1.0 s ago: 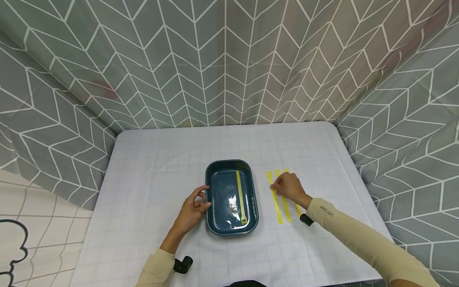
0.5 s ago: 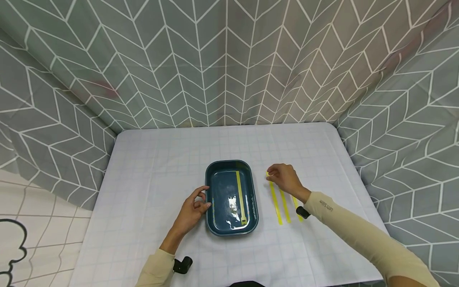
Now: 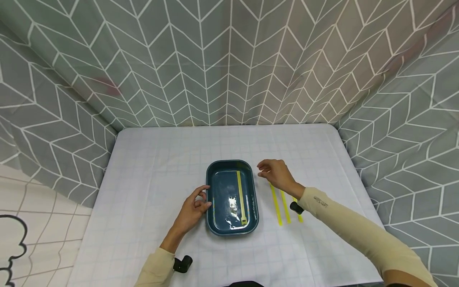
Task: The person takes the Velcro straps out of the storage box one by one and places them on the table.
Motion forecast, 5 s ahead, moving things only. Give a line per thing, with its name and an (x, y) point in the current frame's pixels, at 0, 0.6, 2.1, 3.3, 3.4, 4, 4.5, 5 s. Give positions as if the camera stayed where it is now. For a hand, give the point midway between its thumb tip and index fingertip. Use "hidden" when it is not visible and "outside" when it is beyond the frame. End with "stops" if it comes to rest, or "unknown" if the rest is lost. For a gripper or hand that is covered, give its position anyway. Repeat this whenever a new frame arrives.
yellow Velcro strap: (241, 198) (241, 198) (241, 198) (237, 197) (236, 197) (233, 190) (234, 181) (234, 177)
right hand: (257, 171) (242, 176) (235, 205) (234, 204) (233, 203) (228, 195) (226, 185) (227, 171)

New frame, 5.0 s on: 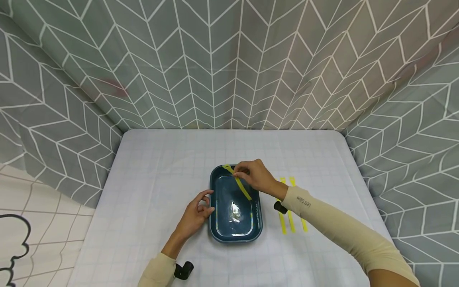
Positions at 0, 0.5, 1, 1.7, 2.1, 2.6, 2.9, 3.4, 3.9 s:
yellow Velcro strap: (239, 183) (247, 174) (259, 175) (270, 191) (268, 202) (268, 206) stops
right hand: (232, 176) (244, 166) (257, 165) (268, 184) (266, 194) (266, 199) stops

